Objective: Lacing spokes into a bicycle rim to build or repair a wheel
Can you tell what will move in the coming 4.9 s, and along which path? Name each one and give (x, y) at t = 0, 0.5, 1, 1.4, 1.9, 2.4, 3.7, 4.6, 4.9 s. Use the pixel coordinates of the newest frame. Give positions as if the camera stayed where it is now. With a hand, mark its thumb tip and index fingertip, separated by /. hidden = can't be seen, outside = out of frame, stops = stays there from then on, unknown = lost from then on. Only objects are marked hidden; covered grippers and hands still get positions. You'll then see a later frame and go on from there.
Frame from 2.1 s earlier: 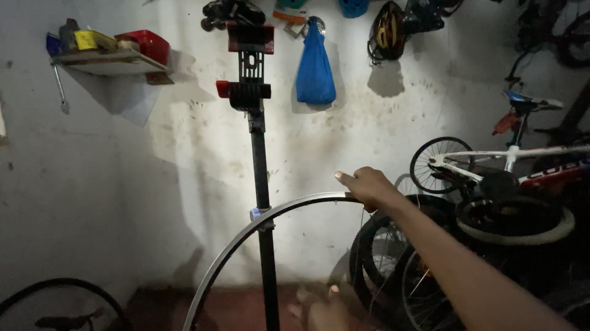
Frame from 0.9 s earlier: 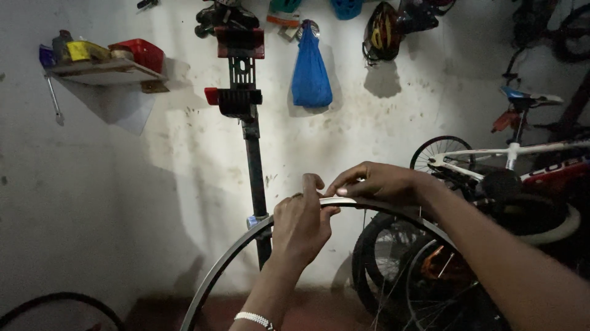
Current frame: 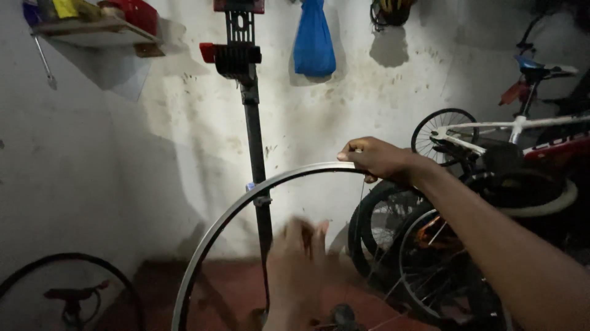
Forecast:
thin metal spoke: hidden hidden hidden (314, 246) (332, 231) (355, 227) (355, 228) (354, 230) (353, 225)
left hand: (321, 234)/(312, 245) (316, 300)/(306, 310) (322, 295)/(307, 287) (340, 264)/(338, 262) (343, 256)/(345, 249) (357, 254)/(371, 252) (356, 256)/(367, 247) stops
right hand: (337, 156)/(346, 166) (336, 157)/(346, 167) (334, 159)/(345, 168) (336, 158)/(347, 168) (349, 145)/(352, 156) (353, 146)/(351, 153) (361, 164)/(355, 167) stops

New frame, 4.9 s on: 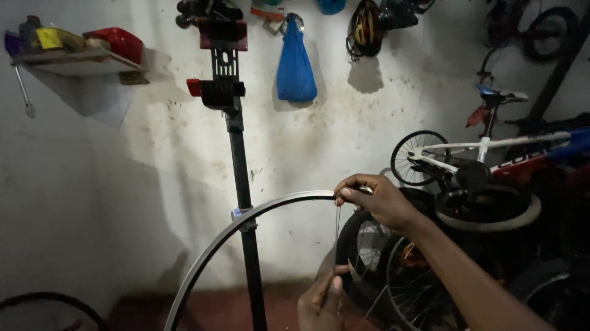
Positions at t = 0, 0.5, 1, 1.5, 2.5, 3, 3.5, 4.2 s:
round metal spoke wrench: (366, 189) (367, 189) (359, 201) (352, 213) (348, 225) (348, 229) hidden hidden
right hand: (341, 192)/(336, 196) (339, 192)/(333, 194) (339, 193)/(335, 198) (330, 188)/(340, 197) (336, 208)/(326, 201) stops

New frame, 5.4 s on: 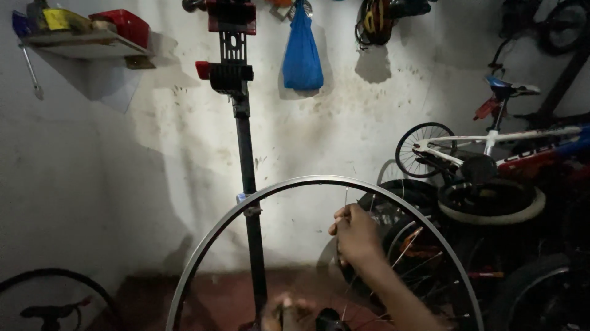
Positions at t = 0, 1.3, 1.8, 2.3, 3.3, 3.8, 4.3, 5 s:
silver bicycle wheel rim: (323, 180) (333, 183) (330, 184) (329, 186) (334, 180) stops
thin metal spoke: (346, 200) (339, 214) (335, 216) (336, 213) (344, 200) (342, 199) stops
right hand: (342, 219)/(336, 220) (345, 196)/(340, 197) (333, 216)/(336, 192) (337, 215)/(335, 197) (339, 207)/(333, 197) (346, 188)/(328, 202) (320, 208)/(328, 212) (342, 219)/(346, 199)

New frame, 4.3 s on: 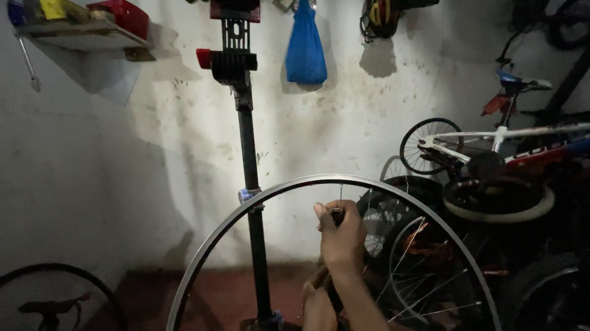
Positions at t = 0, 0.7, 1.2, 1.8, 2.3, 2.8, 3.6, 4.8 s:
silver bicycle wheel rim: (332, 179) (332, 178) (334, 182) (337, 187) stops
round metal spoke wrench: (336, 214) (339, 211) (340, 200) stops
left hand: (327, 286)/(327, 270) (330, 298)/(332, 294) unknown
right hand: (318, 208)/(327, 212) (342, 221)/(346, 198) (340, 207)/(346, 194) (345, 207)/(347, 199) (329, 201)/(345, 202) (351, 197)/(347, 202) (334, 197)/(350, 189) (349, 193)/(339, 207)

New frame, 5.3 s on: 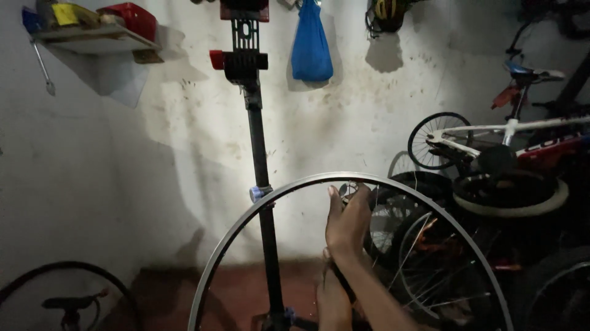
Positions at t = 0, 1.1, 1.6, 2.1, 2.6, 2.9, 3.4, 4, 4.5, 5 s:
left hand: (325, 256)/(341, 257) (320, 244)/(350, 251) (323, 249)/(344, 252) (320, 248)/(340, 258) (344, 284)/(334, 272) (345, 278)/(337, 276) (333, 271)/(344, 267) (333, 263)/(345, 268) (326, 247)/(357, 254) (326, 259)/(342, 262)
right hand: (334, 187)/(352, 184) (354, 186)/(340, 194) (331, 183)/(349, 181) (351, 186)/(351, 188) (358, 184)/(353, 186) (339, 194)/(357, 186) (360, 188)/(358, 192) (361, 189)/(351, 198) (355, 186)/(349, 191) (356, 184)/(339, 200)

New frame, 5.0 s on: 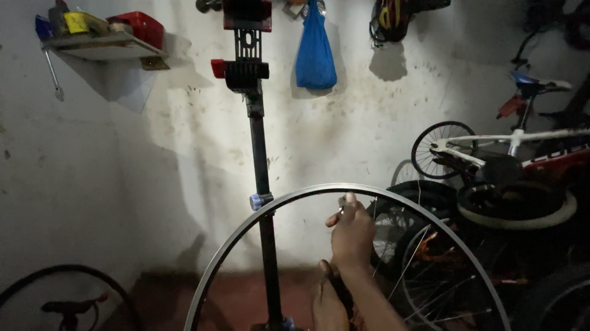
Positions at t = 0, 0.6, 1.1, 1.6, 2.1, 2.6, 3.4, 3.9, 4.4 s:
left hand: (324, 272)/(341, 276) (336, 295)/(333, 282) (332, 288)/(330, 290) (333, 280)/(348, 275) (331, 279)/(336, 271) (331, 274)/(335, 265) (329, 270)/(341, 270) (330, 269)/(345, 277) (332, 275)/(337, 270)
right hand: (353, 197)/(337, 212) (349, 199)/(339, 202) (346, 197)/(332, 204) (333, 199)/(355, 198) (354, 198)/(349, 200) (348, 198)/(337, 207) (345, 196)/(335, 201) (347, 198)/(338, 211) (333, 198)/(351, 202)

